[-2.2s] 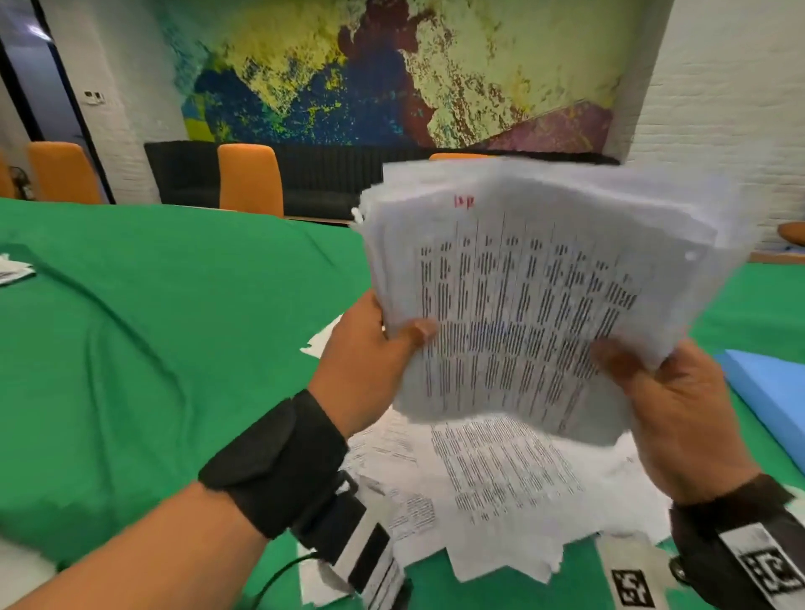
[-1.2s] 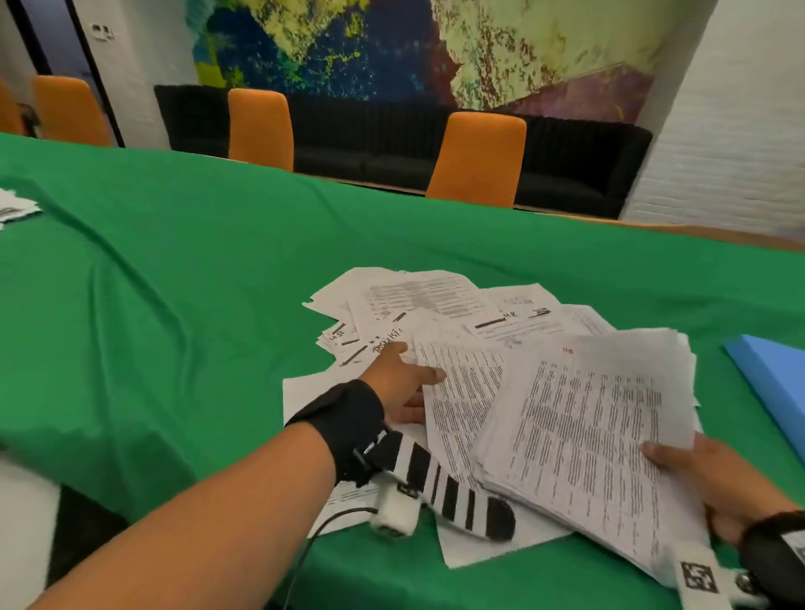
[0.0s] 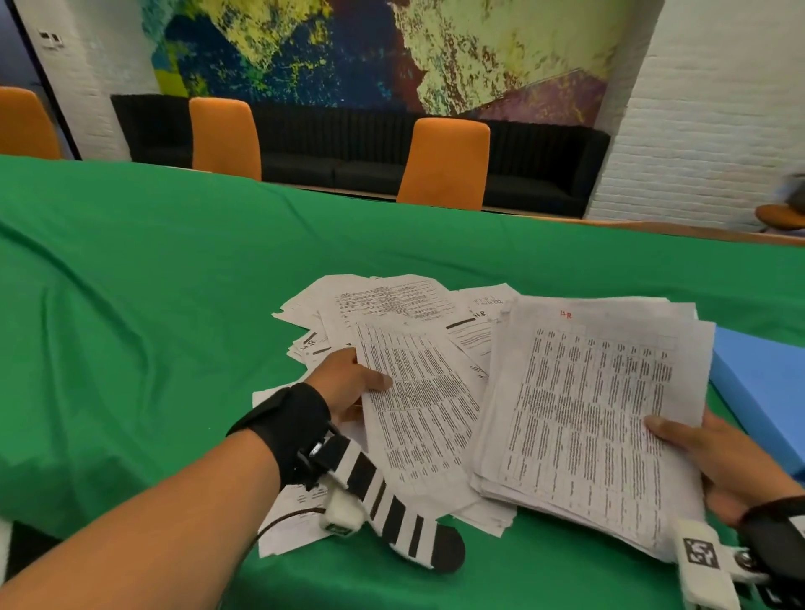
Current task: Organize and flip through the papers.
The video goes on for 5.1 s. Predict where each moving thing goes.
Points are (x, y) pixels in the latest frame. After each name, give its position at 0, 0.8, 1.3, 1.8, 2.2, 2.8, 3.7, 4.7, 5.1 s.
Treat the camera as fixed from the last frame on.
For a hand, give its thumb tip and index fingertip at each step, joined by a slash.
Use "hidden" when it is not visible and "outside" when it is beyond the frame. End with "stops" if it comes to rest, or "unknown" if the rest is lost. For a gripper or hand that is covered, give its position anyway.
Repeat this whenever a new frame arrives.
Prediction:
stack of printed papers with red HR mark: (594, 415) (582, 394) (585, 409) (499, 382) (507, 410) (471, 381) (471, 342) (498, 398) (453, 406)
loose printed sheet: (421, 409) (409, 391) (411, 396) hidden hidden hidden hidden hidden hidden
loose printed sheet: hidden hidden hidden hidden (321, 478) (321, 478) (321, 478) (359, 371) hidden
left hand: (391, 386)/(387, 365) (368, 363)/(350, 364) (371, 362)/(379, 362) (342, 330)/(361, 295) (433, 138)/(443, 102) (376, 333)/(401, 329) (371, 339)/(360, 312) (361, 368)/(358, 359) (400, 389)/(407, 365)
right hand: (648, 424)/(636, 398) (636, 391)/(620, 367) (642, 406)/(624, 384) (558, 361)/(541, 343) (560, 392)/(545, 382) (532, 368)/(515, 339) (511, 335)/(512, 323) (546, 394)/(530, 374) (500, 395)/(485, 377)

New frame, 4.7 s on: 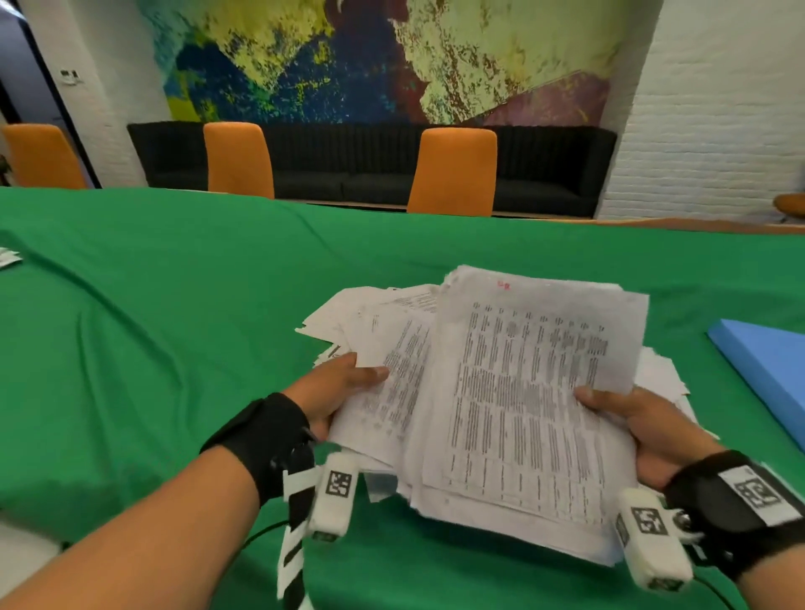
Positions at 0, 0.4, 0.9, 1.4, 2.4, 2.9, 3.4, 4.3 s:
stack of printed papers with red HR mark: (528, 405) (484, 415) (488, 306) (477, 341) (593, 415) (613, 407) (526, 348) (712, 407)
loose printed sheet: hidden hidden (469, 476) (469, 476) (462, 443) (408, 396) (393, 280) hidden
loose printed sheet: hidden hidden hidden hidden (481, 391) (481, 391) (495, 402) (518, 420)
left hand: (390, 379)/(385, 370) (431, 399)/(435, 374) (414, 337)/(392, 301) (414, 335)/(392, 312) (447, 378)/(425, 371) (382, 371)/(377, 360) (403, 299)/(405, 287) (464, 391)/(438, 378)
right hand: (578, 399)/(559, 380) (531, 402)/(513, 383) (544, 344)/(539, 313) (515, 371)/(507, 347) (637, 427)/(629, 412) (661, 414)/(646, 395) (586, 357)/(555, 328) (778, 431)/(762, 402)

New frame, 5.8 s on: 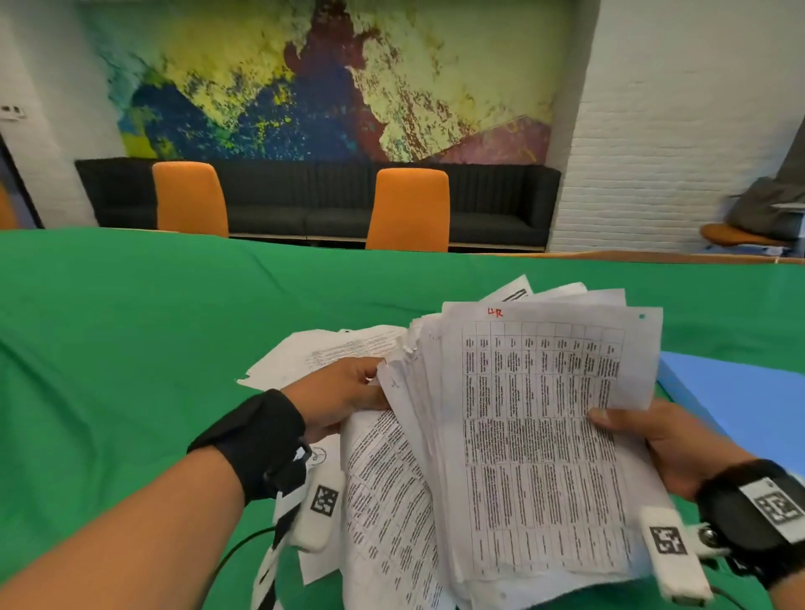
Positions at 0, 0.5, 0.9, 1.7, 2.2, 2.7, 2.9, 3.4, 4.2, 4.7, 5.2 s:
stack of printed papers with red HR mark: (541, 440) (517, 380) (437, 434) (525, 484) (519, 485) (500, 429) (463, 427) (437, 403) (440, 390) (431, 381) (566, 365)
loose printed sheet: (390, 497) (331, 460) hidden hidden hidden hidden hidden hidden hidden hidden hidden
printed sheet with black handwriting: (353, 434) (353, 434) (353, 434) (353, 434) (373, 436) (333, 430) hidden hidden hidden hidden hidden
left hand: (397, 405)/(409, 390) (319, 423)/(326, 401) (329, 406)/(346, 376) (316, 382)/(323, 383) (338, 435)/(306, 411) (307, 418)/(335, 377) (317, 400)/(352, 370) (264, 354)/(263, 355) (374, 368)/(361, 356) (373, 393)/(348, 356) (325, 401)/(310, 394)
right hand: (590, 421)/(571, 404) (582, 374)/(544, 341) (496, 423)/(477, 398) (568, 475)/(559, 452) (563, 476)/(558, 454) (549, 407)/(528, 381) (522, 398)/(501, 377) (497, 365)/(480, 356) (482, 390)/(485, 362) (464, 413)/(469, 390) (605, 371)/(606, 358)

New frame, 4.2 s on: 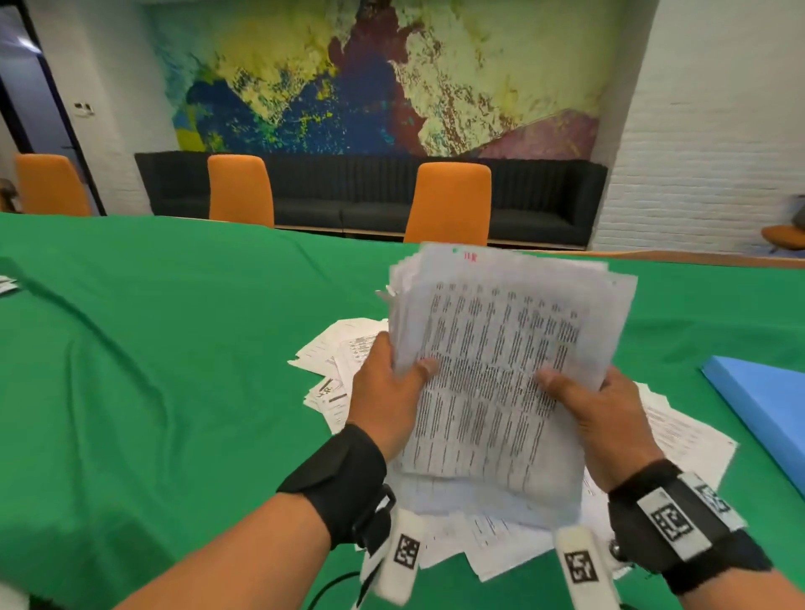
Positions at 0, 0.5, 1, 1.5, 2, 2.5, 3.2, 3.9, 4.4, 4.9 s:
stack of printed papers with red HR mark: (497, 377) (486, 369) (622, 363) (621, 451) (620, 455) (617, 452) (615, 450) (618, 448) (595, 459) (674, 337)
loose printed sheet: hidden hidden (407, 350) (406, 351) (415, 350) (421, 346) (414, 379) (385, 340) hidden hidden
loose printed sheet: hidden hidden (413, 415) (413, 415) (420, 417) (422, 417) (465, 443) (453, 431) (416, 406) (433, 425)
left hand: (432, 352)/(420, 341) (428, 377)/(404, 341) (378, 383)/(363, 376) (373, 371)/(346, 364) (356, 379)/(354, 371) (374, 385)/(381, 372) (410, 440)/(407, 400) (390, 375)/(371, 384) (514, 511)/(499, 429) (451, 484)/(448, 466)
right hand: (541, 379)/(542, 353) (519, 402)/(524, 380) (666, 370)/(666, 357) (668, 460)/(662, 455) (663, 462)/(662, 455) (663, 460)/(663, 453) (663, 460)/(662, 449) (663, 457)/(661, 445) (643, 456)/(628, 432) (744, 385)/(685, 367)

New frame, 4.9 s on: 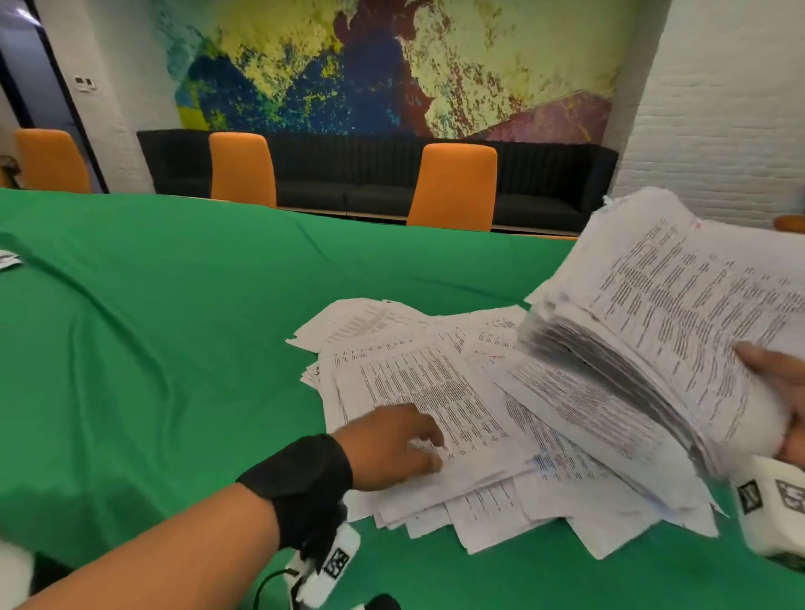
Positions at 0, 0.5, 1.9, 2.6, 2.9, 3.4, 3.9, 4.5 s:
stack of printed papers with red HR mark: (673, 321) (463, 411) (430, 375) (383, 361) (395, 367) (412, 354) (417, 340) (467, 333)
loose printed sheet: (428, 402) (367, 396) hidden hidden hidden hidden hidden hidden
loose printed sheet: (591, 421) (591, 421) (591, 421) (579, 416) (564, 416) (527, 442) (552, 384) hidden
left hand: (442, 459)/(441, 442) (366, 387)/(341, 387) (403, 395)/(398, 353) (355, 369)/(360, 342) (368, 373)/(375, 351) (387, 359)/(391, 334) (385, 348)/(392, 329) (422, 323)/(414, 301)
right hand: (740, 369)/(683, 351) (505, 400)/(498, 388) (482, 383)/(485, 368) (624, 418)/(659, 380) (604, 411)/(639, 410) (543, 427)/(575, 427) (564, 405)/(553, 381) (530, 343)/(521, 325)

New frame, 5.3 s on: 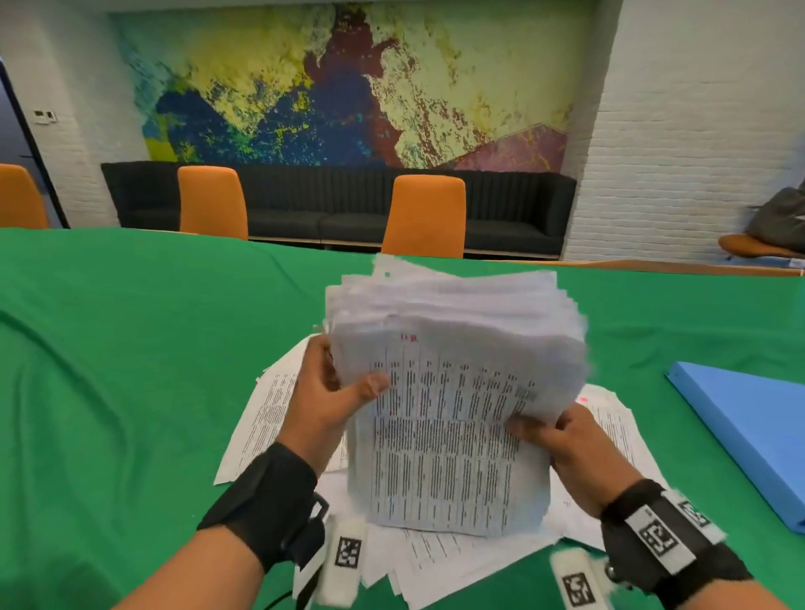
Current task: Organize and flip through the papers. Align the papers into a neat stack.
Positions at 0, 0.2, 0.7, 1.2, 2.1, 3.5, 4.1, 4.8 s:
stack of printed papers with red HR mark: (453, 405) (455, 416) (508, 452) (511, 475) (542, 471) (479, 445) (516, 433) (515, 435)
loose printed sheet: (264, 418) (264, 418) (325, 420) (331, 408) (412, 453) hidden hidden hidden
left hand: (394, 386)/(362, 337) (406, 372)/(379, 333) (332, 372)/(317, 368) (290, 409)/(268, 417) (396, 439)/(382, 438) (357, 369)/(373, 381) (336, 440)/(348, 415) (399, 407)/(410, 408)
right hand: (508, 426)/(502, 402) (489, 429)/(494, 401) (549, 431)/(537, 414) (550, 460)/(543, 447) (589, 468)/(574, 446) (537, 431)/(522, 408) (561, 422)/(543, 401) (558, 423)/(545, 405)

